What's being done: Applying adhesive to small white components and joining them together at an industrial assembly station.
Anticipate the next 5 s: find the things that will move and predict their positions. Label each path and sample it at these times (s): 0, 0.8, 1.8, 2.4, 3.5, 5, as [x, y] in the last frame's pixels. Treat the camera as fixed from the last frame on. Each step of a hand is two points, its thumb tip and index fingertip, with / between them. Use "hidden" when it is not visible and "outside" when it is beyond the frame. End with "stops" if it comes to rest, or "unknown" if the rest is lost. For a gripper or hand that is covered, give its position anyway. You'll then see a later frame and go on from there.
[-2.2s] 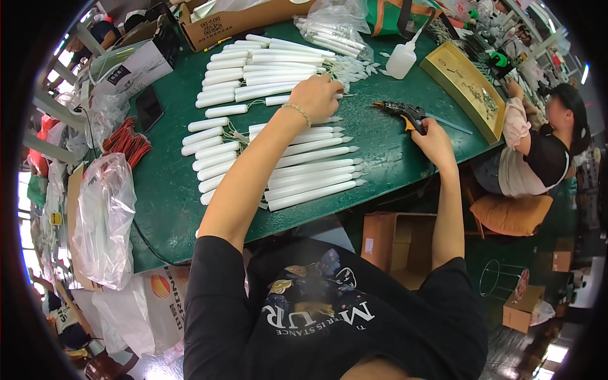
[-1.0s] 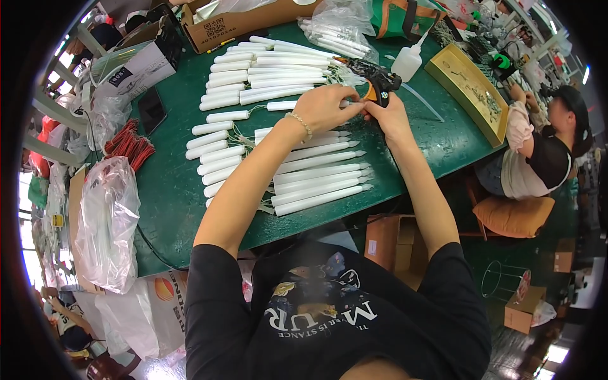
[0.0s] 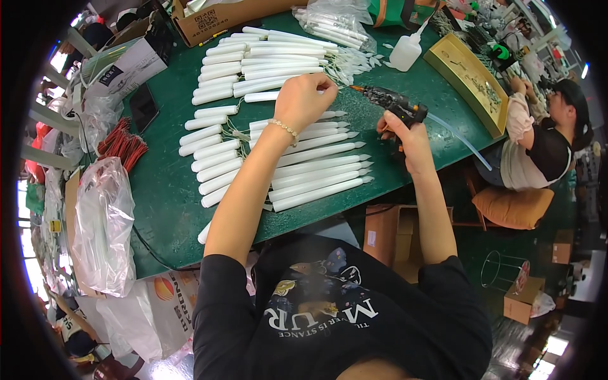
black and orange hot glue gun: [397, 106] [394, 104] [395, 105] [420, 100] stops
small translucent flame tip: hidden hidden hidden [344, 90] [354, 102] [347, 104]
right hand: [389, 111]/[384, 118] [382, 111]/[383, 119] [382, 111]/[384, 118] [426, 103]/[437, 116] [358, 105]/[354, 100] [355, 103]/[348, 99]

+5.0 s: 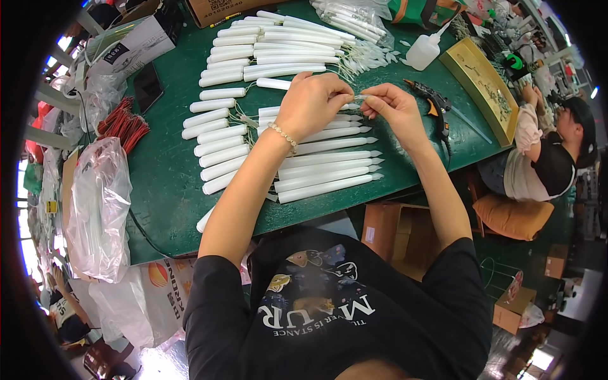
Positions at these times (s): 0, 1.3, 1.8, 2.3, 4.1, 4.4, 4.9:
long white LED candle tube: [288, 86] [289, 88] [289, 87] [290, 88] [289, 91] [288, 92] [290, 99]

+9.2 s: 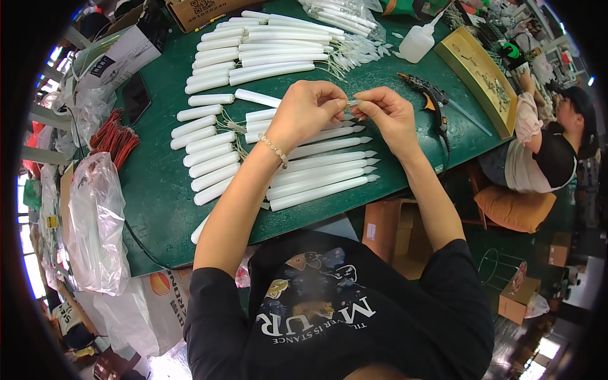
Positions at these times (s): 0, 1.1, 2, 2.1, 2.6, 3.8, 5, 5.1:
long white LED candle tube: [274, 102] [274, 101] [283, 92] [283, 91] [300, 90] [301, 95] stops
small translucent flame tip: [353, 103] [355, 99] [361, 89] [362, 89] [362, 88] [354, 97] stops
left hand: [343, 102]/[344, 105] [345, 101]/[348, 102] [316, 99]/[319, 87] [318, 98]/[320, 87] [342, 93]/[342, 80] [341, 101]/[338, 95] [344, 100]/[337, 100] [344, 99]/[338, 101]
right hand: [361, 103]/[356, 96] [362, 101]/[358, 93] [369, 90]/[360, 84] [369, 90]/[360, 83] [370, 89]/[362, 82] [357, 97]/[352, 94] stops

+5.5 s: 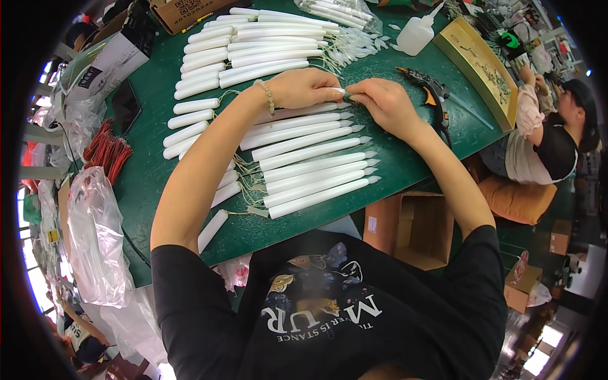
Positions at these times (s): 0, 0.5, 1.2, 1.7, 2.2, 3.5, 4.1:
left hand: [341, 95]/[335, 101] [340, 96]/[333, 98] [334, 97]/[331, 93] [333, 101]/[331, 96] [338, 100]/[334, 97] [272, 113]/[277, 91] [257, 213]/[250, 209]
right hand: [356, 95]/[353, 90] [352, 93]/[352, 89] [352, 93]/[353, 85] [349, 100]/[354, 93] [352, 102]/[361, 96] [364, 91]/[361, 78] [297, 204]/[296, 194]

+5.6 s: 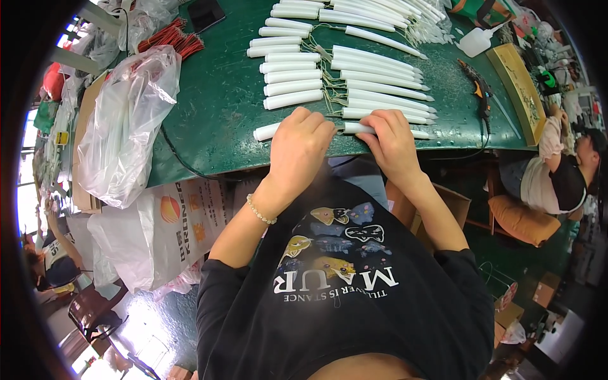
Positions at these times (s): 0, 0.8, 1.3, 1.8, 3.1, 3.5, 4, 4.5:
long white LED candle with flame tip: [384, 131] [371, 128] stops
long white LED candle with flame tip: [389, 108] [389, 108] [389, 108] [387, 107] [377, 107] [375, 105] [371, 108] [371, 108]
short white battery tube: [275, 129] [271, 122] [278, 116] [278, 116] [278, 116] [278, 116] [278, 116] hidden
left hand: [331, 132]/[330, 128] [324, 116]/[318, 114] [330, 108]/[328, 106] [328, 94]/[322, 95] [325, 97]/[319, 96] [326, 94]/[323, 102] [331, 90]/[322, 85] [319, 86]/[317, 87]
right hand: [363, 134]/[367, 122] [367, 121]/[368, 110] [353, 117]/[356, 104] [358, 107]/[361, 98] [344, 105]/[349, 93] [341, 103]/[345, 93] [365, 93]/[368, 84] [357, 95]/[361, 86]

